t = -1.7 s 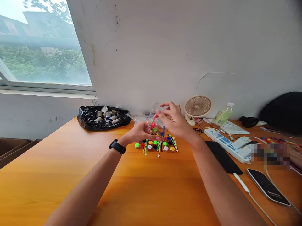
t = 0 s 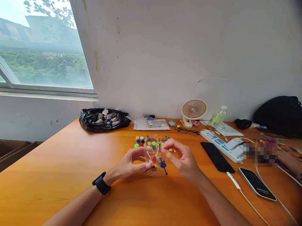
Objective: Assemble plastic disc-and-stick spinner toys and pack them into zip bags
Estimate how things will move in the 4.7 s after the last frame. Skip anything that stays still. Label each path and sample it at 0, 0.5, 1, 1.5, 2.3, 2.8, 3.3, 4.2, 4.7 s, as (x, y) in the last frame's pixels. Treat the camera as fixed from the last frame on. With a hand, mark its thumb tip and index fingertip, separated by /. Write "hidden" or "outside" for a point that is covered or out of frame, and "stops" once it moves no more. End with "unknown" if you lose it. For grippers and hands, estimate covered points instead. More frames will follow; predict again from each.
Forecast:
clear zip bag of spinners: (155, 160) (152, 166) (151, 177) (151, 179) (154, 177) (152, 181) (152, 185) (152, 175) (153, 183)
red assembled spinner: (154, 159) (151, 165) (149, 171) (149, 175) (151, 176) (149, 177) (149, 180) (149, 173) (151, 178)
left hand: (152, 165)/(154, 154) (152, 161)/(152, 154) (152, 159)/(150, 161) (150, 155)/(149, 156) (147, 155)/(139, 156) (151, 156)/(151, 159) (151, 156)/(151, 161) (146, 155)/(146, 155) (150, 160)/(150, 154)
right hand: (163, 151)/(163, 153) (161, 152)/(161, 151) (160, 153)/(160, 152) (159, 155)/(159, 154) (162, 154)/(163, 158) (159, 158)/(160, 151) (156, 158)/(156, 161) (163, 155)/(160, 153) (155, 157)/(156, 161)

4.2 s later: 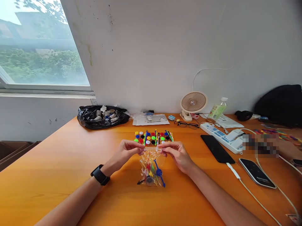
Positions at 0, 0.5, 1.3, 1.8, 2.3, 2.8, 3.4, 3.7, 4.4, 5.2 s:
clear zip bag of spinners: (151, 169) (152, 176) (153, 168) (153, 174) (153, 175) (151, 170) (123, 154) (109, 148) (86, 138) (82, 140)
green plastic disc: (136, 141) (136, 141) (136, 141) (136, 141) (136, 141) (136, 141) (136, 141) (136, 141) (136, 141) (135, 147)
green plastic stick: hidden hidden hidden hidden (145, 143) (145, 143) (145, 143) (145, 143) (145, 143) (146, 161)
left hand: (144, 149)/(145, 149) (149, 153)/(149, 148) (146, 151)/(145, 152) (150, 154)/(150, 152) (152, 157)/(152, 159) (146, 152)/(140, 156) (124, 137)/(117, 140) unknown
right hand: (162, 148)/(159, 147) (154, 151)/(155, 155) (162, 150)/(160, 151) (154, 156)/(155, 157) (153, 157)/(155, 159) (157, 154)/(163, 156) (161, 146)/(159, 152) (151, 157)/(151, 159) (144, 163)/(143, 153) (149, 155)/(146, 158)

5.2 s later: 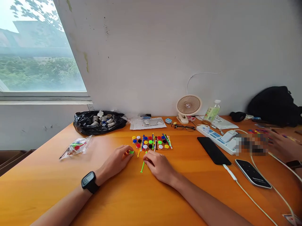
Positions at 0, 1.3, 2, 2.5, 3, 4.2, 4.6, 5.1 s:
green plastic disc: (132, 152) (142, 158) (141, 160) (141, 163) (139, 159) (140, 156) (136, 151) (124, 141)
green plastic stick: (143, 166) (137, 158) (136, 162) (135, 159) (136, 162) (139, 159) (136, 155) (124, 141)
left hand: (132, 153)/(134, 153) (145, 163)/(148, 155) (145, 164)/(148, 158) (144, 161)/(148, 159) (141, 162)/(142, 159) (138, 159)/(138, 153) (135, 153)/(136, 150) (123, 142)/(124, 138)
right hand: (146, 160)/(143, 163) (146, 158)/(142, 159) (145, 162)/(144, 164) (146, 163)/(142, 167) (146, 159)/(146, 160) (155, 154)/(150, 149) (153, 152)/(157, 171) (142, 166)/(138, 154)

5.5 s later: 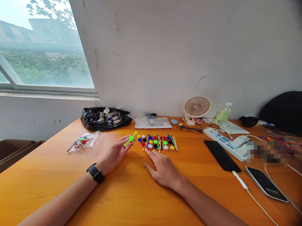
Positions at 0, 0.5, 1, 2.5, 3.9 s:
green plastic disc: (131, 138) (132, 138) (132, 138) (129, 141) (126, 144)
green plastic stick: (131, 139) (132, 138) (132, 138) (129, 141) (125, 143)
red plastic disc: (143, 144) (143, 144) (143, 144) (143, 144) (141, 154)
red plastic stick: hidden hidden hidden (148, 153) (157, 148)
left hand: (129, 140)/(130, 136) (130, 140)/(130, 136) (129, 141)/(130, 136) (131, 142)/(130, 141) (147, 158)/(146, 151)
right hand: (146, 163)/(145, 150) (147, 164)/(145, 152) (146, 166)/(145, 151) (149, 168)/(145, 164) (159, 150)/(155, 148)

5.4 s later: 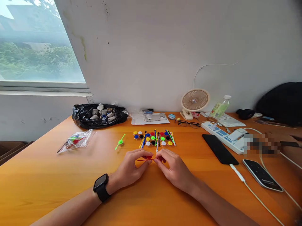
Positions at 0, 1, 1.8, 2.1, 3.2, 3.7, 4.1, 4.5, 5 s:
red plastic disc: (148, 158) (150, 155) (144, 147) (121, 127) (111, 123) (111, 128) hidden hidden hidden
red plastic stick: (143, 160) (149, 158) (141, 145) (121, 125) (112, 123) (111, 133) (129, 139) (128, 139) (118, 139)
left hand: (151, 160)/(154, 157) (150, 157)/(150, 153) (142, 146)/(143, 144) (122, 128)/(119, 129) (115, 125)/(114, 122) (115, 129)/(119, 127) (132, 140)/(135, 138) (125, 139)/(129, 138) (139, 148)/(141, 150)
right hand: (157, 159)/(156, 162) (166, 153)/(160, 143) (163, 152)/(166, 173) (163, 154)/(165, 174) (161, 155)/(164, 174) (160, 157)/(163, 175) (158, 158)/(163, 175) (157, 161)/(165, 178) (155, 163)/(165, 174)

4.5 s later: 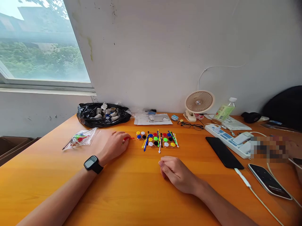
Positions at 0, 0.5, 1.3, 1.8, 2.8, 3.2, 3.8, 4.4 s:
red plastic stick: (133, 139) (124, 138) stops
yellow plastic disc: (138, 132) (138, 132) (138, 132) (138, 132) (137, 154) (154, 166) (158, 162) (160, 157)
yellow plastic stick: (144, 143) (144, 143) (141, 138) (134, 133) (135, 149) (149, 161) (153, 158) (162, 155)
left hand: (128, 139)/(132, 138) (142, 148)/(144, 151) (136, 142)/(138, 144) (130, 136)/(135, 135) (130, 142)/(134, 148) (142, 156)/(149, 160) (149, 156)/(153, 155) (159, 168)/(158, 166)
right hand: (160, 162)/(169, 179) (158, 164)/(168, 176) (157, 164)/(167, 175) (157, 164)/(167, 174) (157, 165)/(167, 176) (155, 170)/(156, 165) (155, 164)/(157, 165) (154, 161)/(154, 164)

